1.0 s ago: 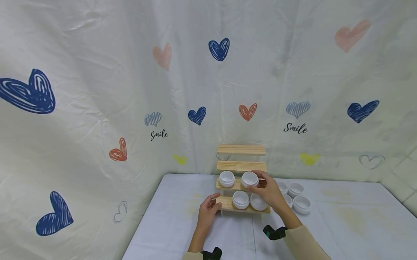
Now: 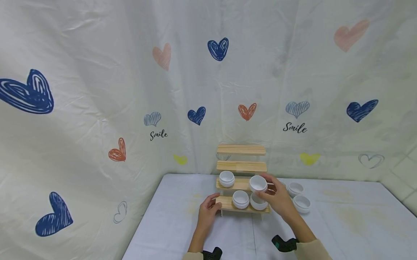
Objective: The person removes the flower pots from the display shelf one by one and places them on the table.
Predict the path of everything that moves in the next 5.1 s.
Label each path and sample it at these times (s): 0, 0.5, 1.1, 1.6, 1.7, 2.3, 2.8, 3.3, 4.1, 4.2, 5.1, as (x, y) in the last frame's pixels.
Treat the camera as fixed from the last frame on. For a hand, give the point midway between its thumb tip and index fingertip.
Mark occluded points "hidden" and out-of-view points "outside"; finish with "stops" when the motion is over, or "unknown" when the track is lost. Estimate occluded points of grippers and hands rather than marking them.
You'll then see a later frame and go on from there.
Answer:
small white flower pot: (258, 184) (263, 190) (270, 194) (278, 196) (279, 197) (284, 202) (287, 208) (286, 212) (287, 214) stops
right hand: (263, 183) (268, 188) (275, 193) (283, 195) (284, 196) (291, 202) (292, 207) (291, 211) (292, 213) (292, 213) (294, 216)

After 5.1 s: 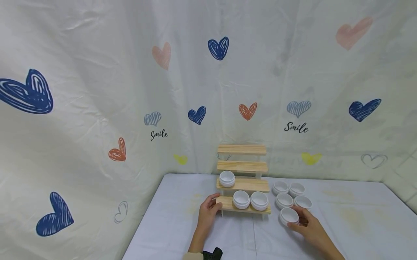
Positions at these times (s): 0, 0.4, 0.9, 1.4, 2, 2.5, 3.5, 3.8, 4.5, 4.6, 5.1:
right hand: (295, 216) (295, 216) (295, 216) (298, 216) (298, 209) (288, 207) (255, 188) (247, 183) (238, 177) (238, 177) (234, 179)

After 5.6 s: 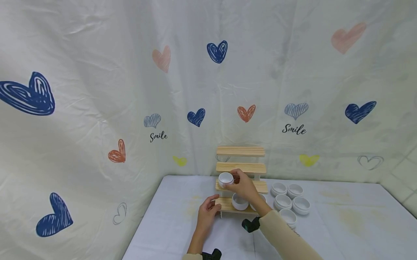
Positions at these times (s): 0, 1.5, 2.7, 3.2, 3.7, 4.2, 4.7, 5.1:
small white flower pot: (225, 180) (225, 176) (238, 181) (248, 184) (258, 185) (269, 188) (280, 191) (286, 195)
right hand: (232, 180) (232, 177) (244, 181) (254, 185) (264, 185) (275, 188) (287, 191) (292, 194)

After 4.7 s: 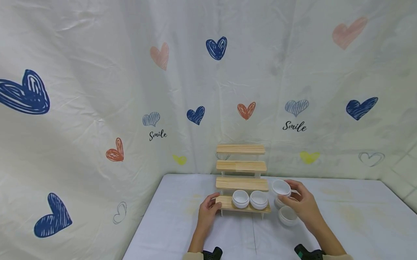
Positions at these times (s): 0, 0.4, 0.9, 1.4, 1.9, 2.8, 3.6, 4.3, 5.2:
small white flower pot: (281, 189) (286, 193) (293, 197) (301, 204) (307, 211) (311, 217) stops
right hand: (287, 188) (293, 191) (300, 196) (308, 204) (315, 211) (319, 215) (318, 218) stops

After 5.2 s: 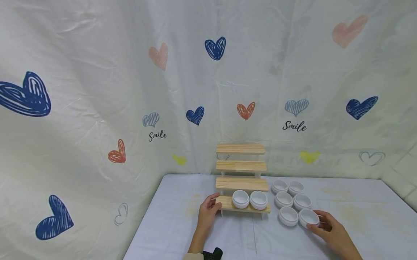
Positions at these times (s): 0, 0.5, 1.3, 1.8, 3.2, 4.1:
right hand: (316, 218) (318, 216) (299, 203) (274, 202) (264, 199) (264, 199)

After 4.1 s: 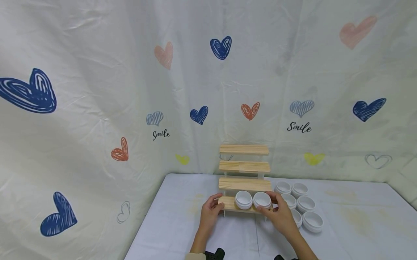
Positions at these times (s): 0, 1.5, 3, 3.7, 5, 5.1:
small white flower pot: (262, 201) (266, 199) (278, 206) (282, 212) (293, 225) (294, 226)
right hand: (267, 200) (272, 197) (283, 206) (287, 212) (299, 226) (300, 227)

